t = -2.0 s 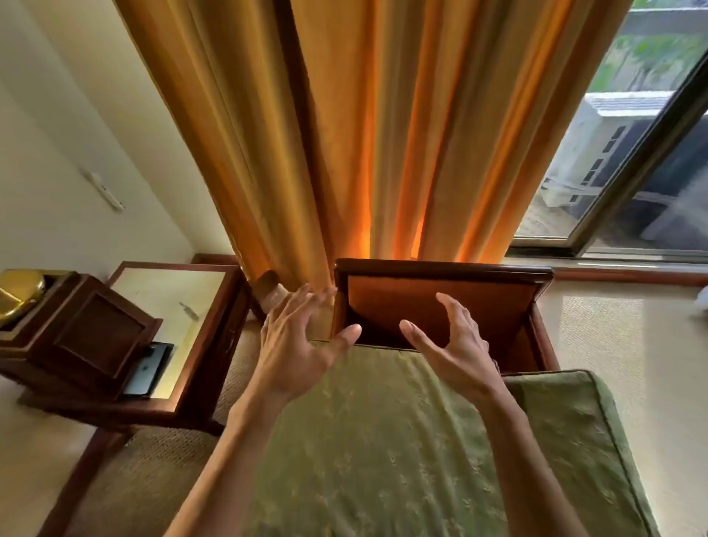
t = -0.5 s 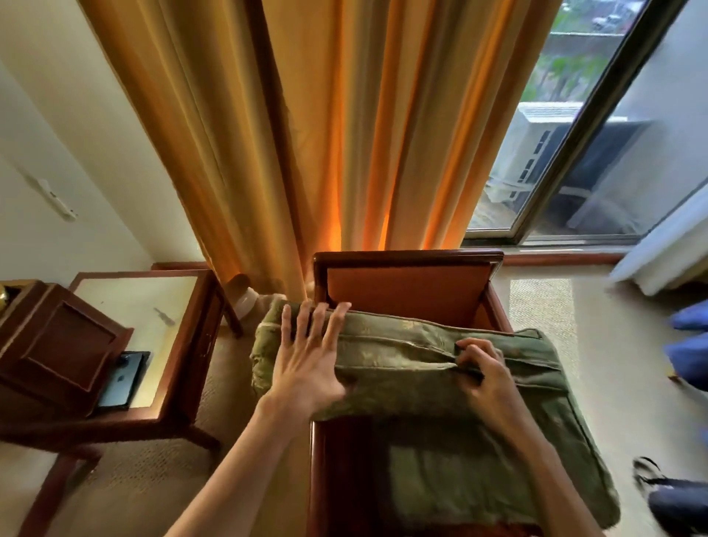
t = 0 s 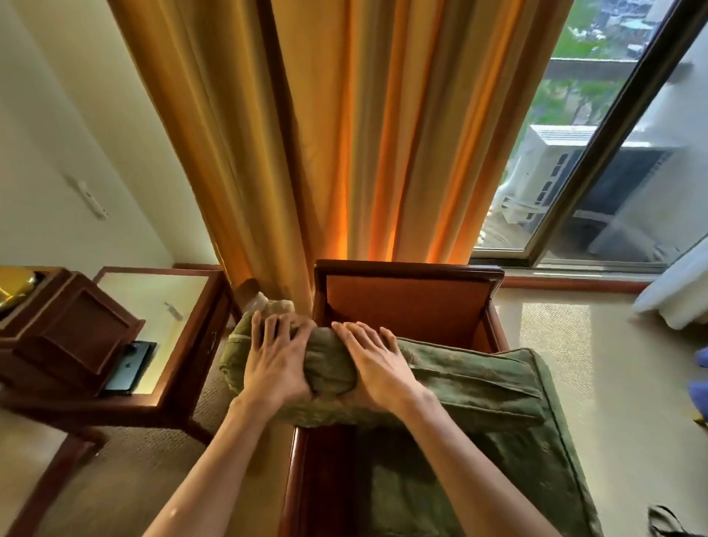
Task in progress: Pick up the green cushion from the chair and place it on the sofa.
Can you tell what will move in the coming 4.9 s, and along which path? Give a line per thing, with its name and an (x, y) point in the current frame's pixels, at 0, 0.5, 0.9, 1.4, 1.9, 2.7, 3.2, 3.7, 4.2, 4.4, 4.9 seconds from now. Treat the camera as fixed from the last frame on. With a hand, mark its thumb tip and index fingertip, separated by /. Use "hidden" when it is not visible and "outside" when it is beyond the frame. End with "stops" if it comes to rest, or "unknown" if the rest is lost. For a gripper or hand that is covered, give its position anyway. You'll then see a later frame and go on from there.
green patterned cushion: (382, 390) (414, 378) (403, 421) outside hidden hidden hidden hidden hidden hidden hidden
left hand: (321, 389)/(312, 317) (341, 392)/(328, 333) (328, 460)/(308, 403) outside unknown
right hand: (346, 385)/(340, 319) (444, 399)/(448, 345) (451, 427)/(435, 376) outside unknown

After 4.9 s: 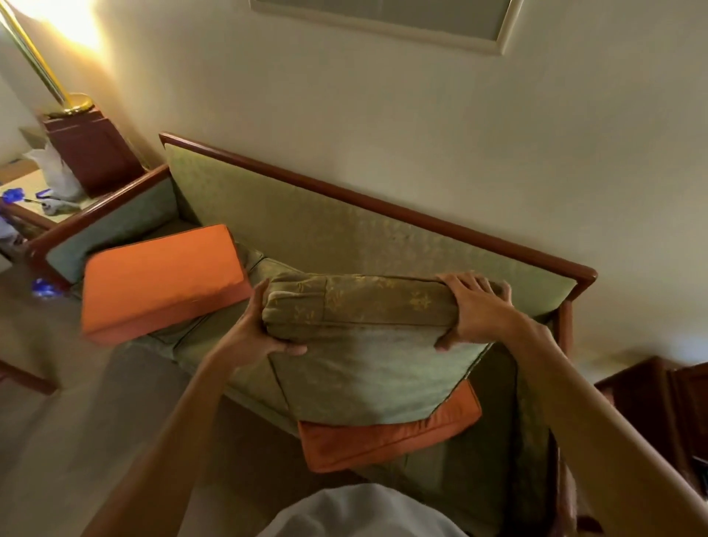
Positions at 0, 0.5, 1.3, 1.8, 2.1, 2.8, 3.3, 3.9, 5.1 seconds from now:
green patterned cushion: (371, 349) (355, 352) (434, 339) (394, 360) (399, 364) (393, 341) (323, 238) (318, 237) (324, 242)
left hand: (304, 357)/(284, 279) (453, 378)/(467, 278) (408, 303)/(404, 259) (311, 370)/(297, 313) (336, 337)/(331, 276) (368, 322)/(362, 278) (292, 218)/(303, 188) (301, 215)/(308, 191) (309, 183)/(305, 172)
right hand: (430, 349)/(435, 273) (449, 368)/(449, 284) (386, 288)/(385, 245) (405, 361)/(407, 297) (448, 365)/(454, 306) (426, 322)/(425, 285) (337, 235)/(354, 210) (335, 227)/(351, 202) (347, 190)/(382, 198)

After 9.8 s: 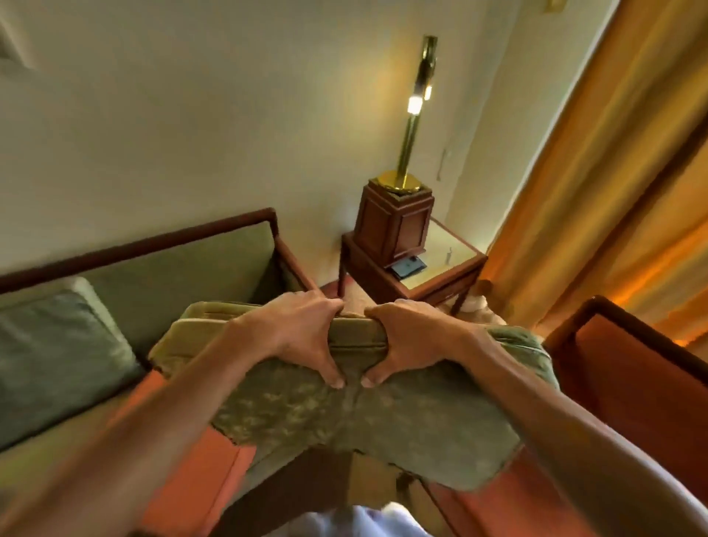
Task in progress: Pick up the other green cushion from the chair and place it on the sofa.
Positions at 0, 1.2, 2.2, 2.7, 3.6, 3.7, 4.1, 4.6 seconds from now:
green patterned cushion: (354, 399) (189, 368) (161, 313) (141, 344) (128, 349) (135, 348) (113, 321) (131, 344)
left hand: (353, 389)/(346, 331) (159, 357)/(123, 322) (193, 257)/(151, 189) (67, 341)/(15, 288) (153, 320)/(130, 259) (157, 317)/(134, 262) (101, 274)/(59, 214) (22, 369)/outside
right hand: (359, 383)/(359, 337) (250, 321)/(229, 274) (173, 259)/(148, 208) (39, 344)/(17, 279) (147, 321)/(142, 270) (148, 319)/(151, 275) (79, 267)/(68, 232) (55, 321)/(31, 252)

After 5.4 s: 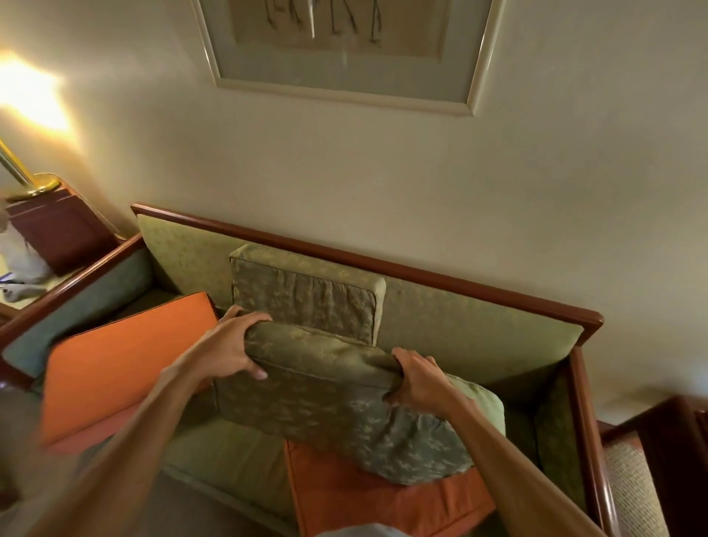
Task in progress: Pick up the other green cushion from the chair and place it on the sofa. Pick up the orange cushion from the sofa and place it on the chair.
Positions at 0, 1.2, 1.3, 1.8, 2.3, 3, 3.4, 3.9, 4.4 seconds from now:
green patterned cushion: (343, 399) (366, 411) (367, 410) (367, 376) (355, 339) (359, 337) (371, 346) stops
orange cushion: (376, 498) (376, 498) (376, 498) (376, 498) (376, 498) (376, 498) (376, 498) (396, 501) outside
left hand: (268, 381)/(273, 322) (335, 399)/(336, 340) (336, 396)/(334, 343) (327, 349)/(329, 313) (326, 318)/(323, 280) (324, 326)/(310, 288) (359, 411)/(316, 407) (366, 462)/(318, 434) (375, 524)/(323, 486)
right hand: (385, 402)/(391, 367) (403, 419)/(422, 363) (402, 417)/(421, 366) (395, 365)/(410, 331) (378, 320)/(386, 281) (375, 319)/(382, 282) (400, 390)/(417, 386) (419, 430)/(460, 402) (442, 500)/(489, 481)

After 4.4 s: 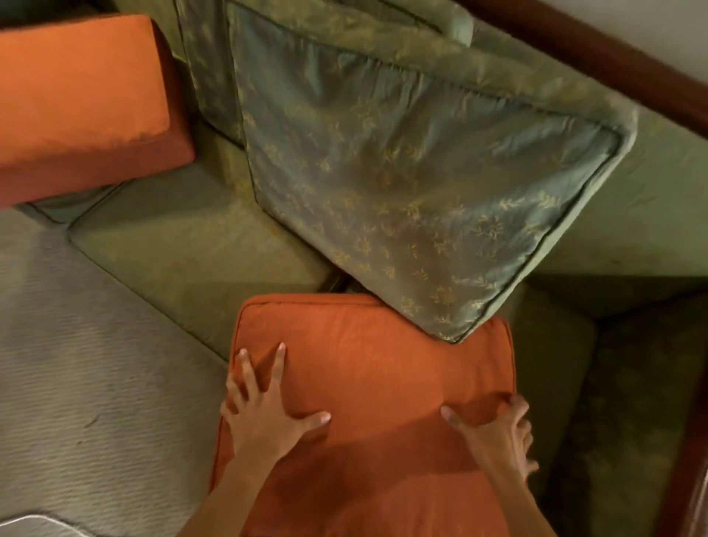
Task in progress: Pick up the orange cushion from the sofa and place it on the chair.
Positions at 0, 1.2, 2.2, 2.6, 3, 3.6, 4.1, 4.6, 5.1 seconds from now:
orange cushion: (371, 426) (383, 397) (416, 428) outside hidden outside outside outside outside
left hand: (335, 414)/(274, 346) (380, 341)/(357, 272) outside/(463, 425) unknown
right hand: (440, 407)/(516, 400) (402, 314)/(435, 282) outside unknown

